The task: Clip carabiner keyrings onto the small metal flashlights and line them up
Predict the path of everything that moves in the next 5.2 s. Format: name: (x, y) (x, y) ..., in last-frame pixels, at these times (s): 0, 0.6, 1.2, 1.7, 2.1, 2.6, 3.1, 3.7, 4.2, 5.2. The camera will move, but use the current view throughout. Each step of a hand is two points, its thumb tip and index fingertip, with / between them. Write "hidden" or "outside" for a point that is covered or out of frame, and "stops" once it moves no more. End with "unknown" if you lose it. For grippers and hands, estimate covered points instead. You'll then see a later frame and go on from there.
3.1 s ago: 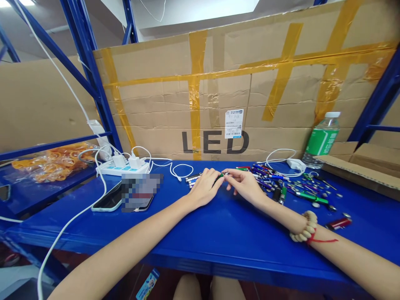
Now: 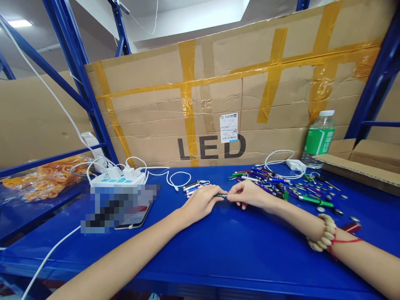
small green metal flashlight: (221, 196) (218, 183) (220, 186) (223, 193) (220, 190) stops
left hand: (223, 197)/(228, 196) (220, 184)/(224, 186) (221, 188)/(221, 195) (224, 194)/(223, 203) (225, 193)/(227, 197) (222, 191)/(226, 191) stops
right hand: (224, 199)/(227, 201) (222, 184)/(223, 182) (223, 188)/(221, 185) (224, 193)/(227, 193) (223, 188)/(226, 191) (222, 188)/(226, 190) (222, 193)/(226, 195) stops

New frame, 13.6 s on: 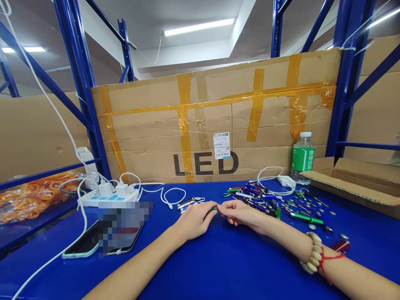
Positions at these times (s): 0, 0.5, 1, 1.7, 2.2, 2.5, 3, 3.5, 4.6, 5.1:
right hand: (214, 208)/(223, 216) (214, 209)/(222, 216) (214, 208)/(223, 216) (214, 208)/(223, 216) (214, 209)/(223, 217) (213, 210)/(223, 216) (215, 210)/(223, 217) (214, 210)/(223, 217) (213, 211)/(223, 217) (214, 207)/(216, 206)

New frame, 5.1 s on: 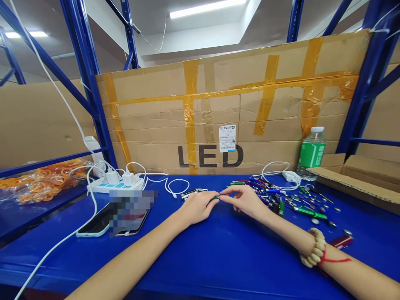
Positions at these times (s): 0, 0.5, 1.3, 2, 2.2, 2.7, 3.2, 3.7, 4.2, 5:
right hand: (218, 197)/(219, 197) (222, 206)/(224, 207) (218, 203)/(226, 209) (221, 200)/(223, 200) (222, 203)/(225, 203) (221, 204)/(225, 206) (225, 206)/(228, 205) (221, 203)/(225, 205) (221, 202)/(224, 205) (221, 196)/(224, 194)

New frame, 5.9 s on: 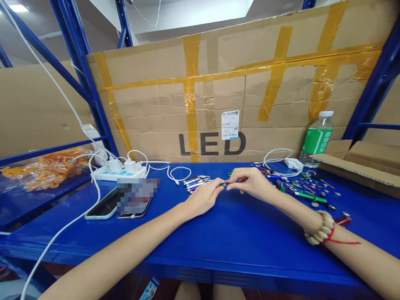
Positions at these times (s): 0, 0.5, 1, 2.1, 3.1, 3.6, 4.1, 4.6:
right hand: (226, 188)/(228, 187) (225, 198)/(229, 195) (221, 190)/(227, 192) (225, 181)/(225, 178) (229, 188)/(229, 193) (227, 188)/(229, 194) (223, 185)/(228, 195) (228, 175)/(232, 190)

